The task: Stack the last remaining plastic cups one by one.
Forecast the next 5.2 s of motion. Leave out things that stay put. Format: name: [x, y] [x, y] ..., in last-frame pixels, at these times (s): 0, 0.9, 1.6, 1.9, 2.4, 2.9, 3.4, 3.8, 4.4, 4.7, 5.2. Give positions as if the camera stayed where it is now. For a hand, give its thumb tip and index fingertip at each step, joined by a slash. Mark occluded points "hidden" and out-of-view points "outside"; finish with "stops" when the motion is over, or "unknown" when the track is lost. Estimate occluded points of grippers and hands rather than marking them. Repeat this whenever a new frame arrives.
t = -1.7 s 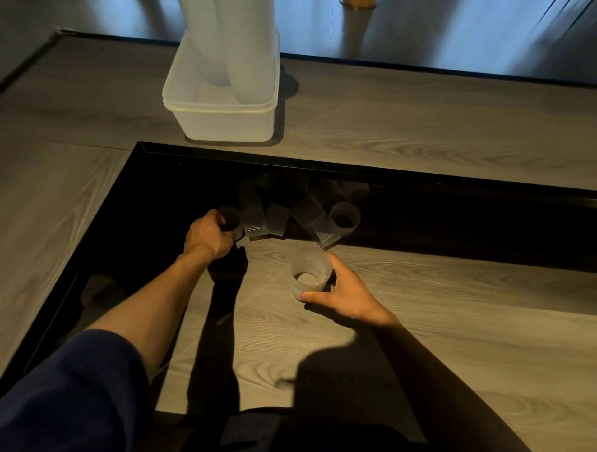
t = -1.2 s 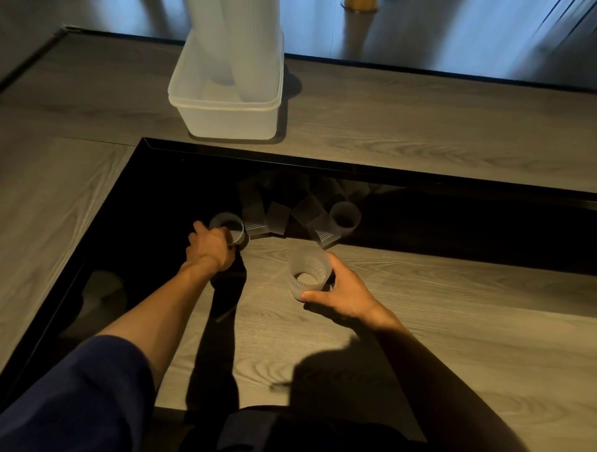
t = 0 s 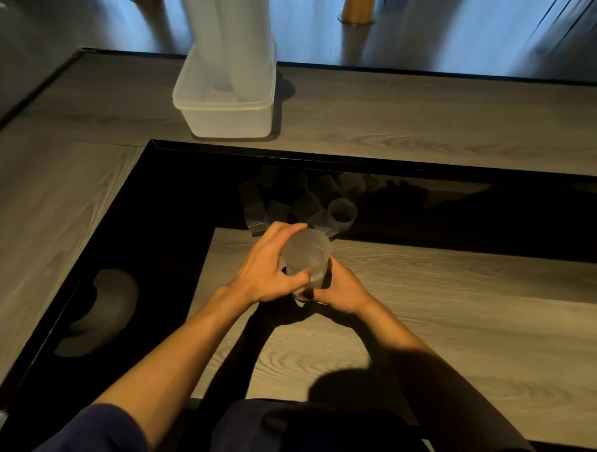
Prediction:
stack of translucent ribbed cups: [307, 278] [299, 266] [299, 265] [301, 267] [296, 271] [292, 254] [293, 254] [294, 264] [300, 268] [299, 261] [298, 260]
translucent ribbed plastic cup: [324, 225] [320, 226] [316, 225] [297, 221] [295, 252] hidden hidden hidden hidden hidden hidden
translucent ribbed plastic cup: [341, 214] [341, 214] [341, 214] [341, 214] [341, 214] [342, 213] [318, 218] [294, 228] [300, 251] hidden hidden
left hand: [310, 272]/[304, 225] [307, 285]/[294, 235] [305, 285]/[296, 243] [305, 284]/[296, 245] [302, 281]/[290, 242] [299, 273]/[287, 233] [300, 274]/[287, 233] [299, 276]/[290, 238] [300, 286]/[295, 240] [259, 252]/[260, 236] [260, 238]/[259, 226]
right hand: [297, 292]/[307, 251] [326, 250]/[326, 217] [323, 241]/[327, 220] [315, 222]/[305, 208] [304, 267]/[293, 262] [339, 248]/[336, 233] [325, 218]/[336, 219] [302, 238]/[309, 233] [296, 273]/[296, 231] [293, 281]/[296, 227] [294, 280]/[297, 229]

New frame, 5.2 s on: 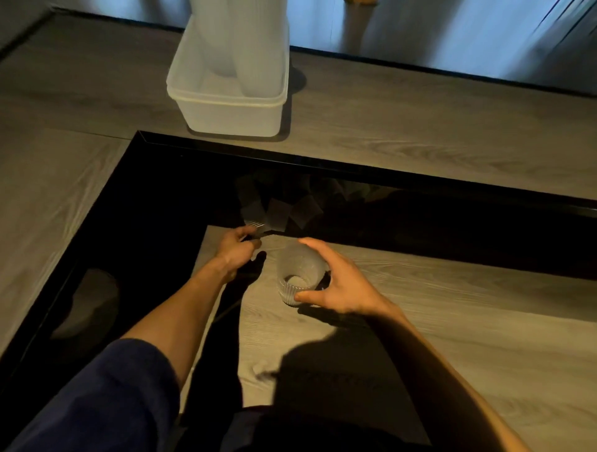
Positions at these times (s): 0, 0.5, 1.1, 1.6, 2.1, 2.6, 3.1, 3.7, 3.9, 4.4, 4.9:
stack of translucent ribbed cups: [300, 274] [299, 277] [297, 288] [300, 287] [301, 287] [304, 276] [310, 267] [311, 268] [312, 269] [310, 274] [306, 289]
translucent ribbed plastic cup: [254, 219] [249, 227] [301, 260] [305, 263] [307, 267] hidden hidden hidden hidden hidden hidden
translucent ribbed plastic cup: [277, 215] [277, 215] [277, 215] [277, 215] [277, 215] [277, 215] [277, 215] [277, 215] [289, 208] [269, 213] [312, 268]
left hand: [257, 241]/[255, 227] [254, 225]/[235, 238] [276, 237]/[284, 245] [284, 239]/[286, 242] [293, 241]/[278, 245] [294, 241]/[285, 258] [279, 222]/[283, 224] [272, 224]/[279, 222] [276, 222]/[286, 220] [264, 214]/[260, 221] [312, 258]/[287, 246]
right hand: [296, 296]/[301, 239] [293, 296]/[302, 239] [290, 297]/[301, 241] [292, 300]/[303, 243] [287, 300]/[297, 240] [297, 292]/[308, 238] [312, 282]/[322, 240] [312, 285]/[321, 242] [315, 288]/[324, 244] [311, 292]/[319, 250] [304, 300]/[317, 257]

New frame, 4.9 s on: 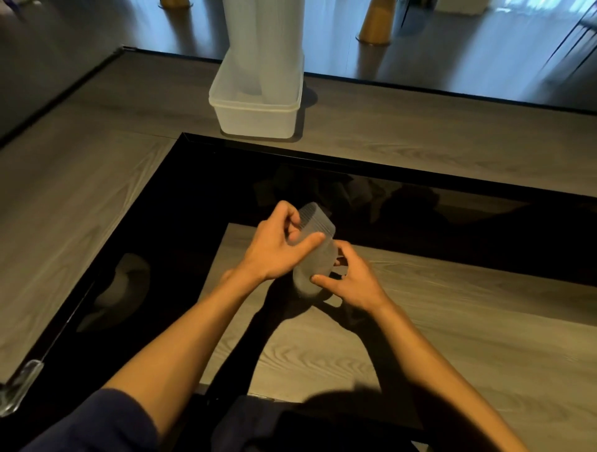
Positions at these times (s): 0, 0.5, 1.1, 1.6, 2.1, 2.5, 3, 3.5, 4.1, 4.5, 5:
stack of translucent ribbed cups: [313, 269] [311, 281] [306, 273] [276, 250] [277, 245] [274, 249] [274, 257] [276, 257] [294, 237] [299, 232] [299, 232]
translucent ribbed plastic cup: [315, 225] [318, 253] hidden hidden hidden hidden hidden hidden hidden hidden hidden
translucent ribbed plastic cup: [319, 211] [319, 211] [319, 211] [319, 211] [308, 232] [306, 241] [282, 227] hidden hidden hidden hidden
translucent ribbed plastic cup: hidden hidden hidden hidden hidden hidden hidden hidden [335, 197] [338, 206] [333, 213]
left hand: [318, 235]/[297, 224] [326, 266]/[314, 213] [322, 286]/[296, 219] [289, 259]/[269, 221] [287, 256]/[273, 219] [286, 261]/[272, 223] [291, 263]/[271, 225] [288, 271]/[272, 229] [304, 248]/[293, 208] [310, 242]/[299, 204] [309, 244]/[298, 205]
right hand: [312, 278]/[324, 242] [307, 287]/[320, 250] [309, 287]/[314, 250] [322, 260]/[325, 233] [313, 245]/[317, 219] [298, 250]/[313, 221] [283, 246]/[298, 201] [272, 272]/[269, 229] [337, 227]/[343, 220] [327, 218]/[338, 195] [329, 227]/[332, 234]

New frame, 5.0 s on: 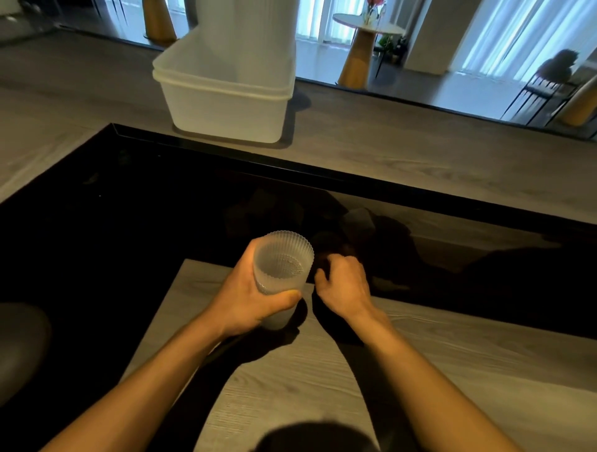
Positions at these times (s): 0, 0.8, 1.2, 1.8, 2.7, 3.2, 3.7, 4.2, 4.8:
stack of translucent ribbed cups: [281, 278] [278, 280] [280, 283] [281, 276] [281, 273] [289, 282] [295, 281] [293, 280] [282, 299]
translucent ribbed plastic cup: [328, 250] [306, 236] [286, 246] hidden hidden hidden hidden hidden hidden
translucent ribbed plastic cup: [358, 225] [358, 225] [358, 225] [355, 226] [329, 236] [296, 262] hidden hidden hidden
translucent ribbed plastic cup: hidden hidden hidden hidden hidden [360, 228] [353, 235] [343, 256] [297, 247]
left hand: [294, 295]/[282, 239] [304, 297]/[283, 236] [294, 298]/[282, 244] [296, 303]/[283, 254] [298, 305]/[283, 254] [304, 314]/[291, 263] [306, 314]/[295, 264] [306, 315]/[293, 265] [294, 322]/[285, 269]
right hand: [320, 269]/[324, 278] [328, 261]/[312, 238] [305, 258]/[280, 244] [347, 242]/[357, 211] [338, 241]/[331, 233] [294, 287]/[283, 281] [348, 255]/[364, 243] [348, 262]/[343, 264] [314, 266]/[311, 263]

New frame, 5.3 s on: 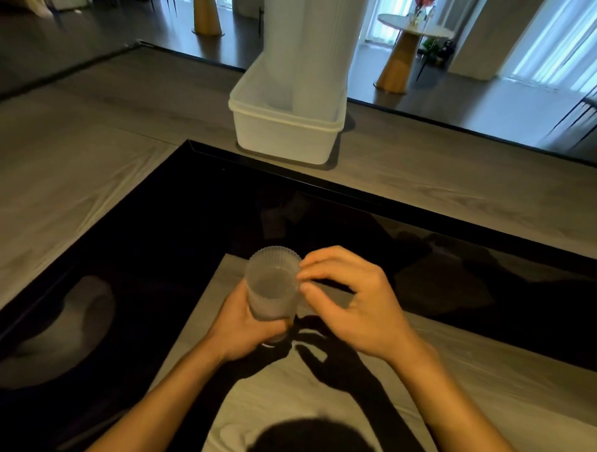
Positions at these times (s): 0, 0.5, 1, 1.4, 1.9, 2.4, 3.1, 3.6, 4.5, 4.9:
stack of translucent ribbed cups: [273, 293] [239, 272] [239, 272] [231, 276] [231, 278] [232, 285] [236, 282] [233, 281] [231, 278] [227, 260]
translucent ribbed plastic cup: [272, 224] [272, 224] [276, 227] [280, 231] [286, 236] [222, 250] hidden hidden hidden hidden
translucent ribbed plastic cup: hidden hidden hidden hidden hidden hidden [259, 253] [256, 225] [233, 260] hidden
left hand: [290, 324]/[277, 275] [254, 299]/[241, 260] [253, 298]/[240, 257] [244, 306]/[231, 267] [245, 311]/[231, 267] [246, 310]/[232, 263] [245, 312]/[234, 272] [248, 313]/[231, 266] [248, 310]/[232, 265] [246, 290]/[231, 257]
right hand: [304, 281]/[298, 278] [276, 248]/[275, 251] [269, 247]/[267, 249] unknown

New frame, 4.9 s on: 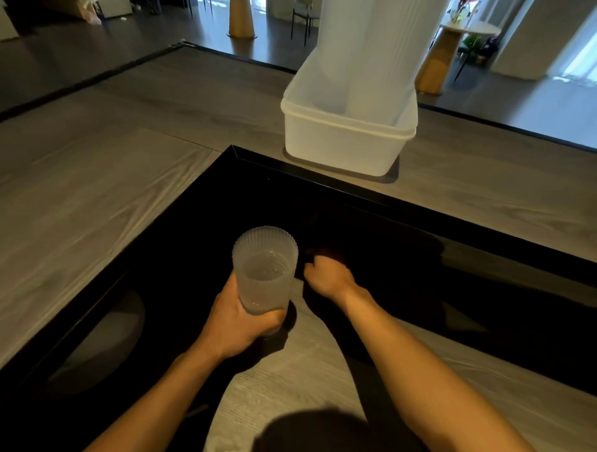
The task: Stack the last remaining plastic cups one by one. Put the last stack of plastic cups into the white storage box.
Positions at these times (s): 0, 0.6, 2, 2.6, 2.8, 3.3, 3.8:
stack of translucent ribbed cups: [265, 277] [269, 275] [290, 323] [300, 320] [318, 260] outside outside
translucent ribbed plastic cup: hidden [317, 236] [293, 294] hidden hidden hidden hidden
left hand: [285, 313]/[268, 273] [284, 309]/[266, 266] [307, 357]/[293, 302] [313, 358]/[312, 294] [327, 298]/[343, 232] outside outside
right hand: [309, 264]/[304, 266] [287, 252]/[290, 252] [298, 279]/[300, 247] [302, 326]/[317, 251] [319, 242]/[353, 142] outside outside

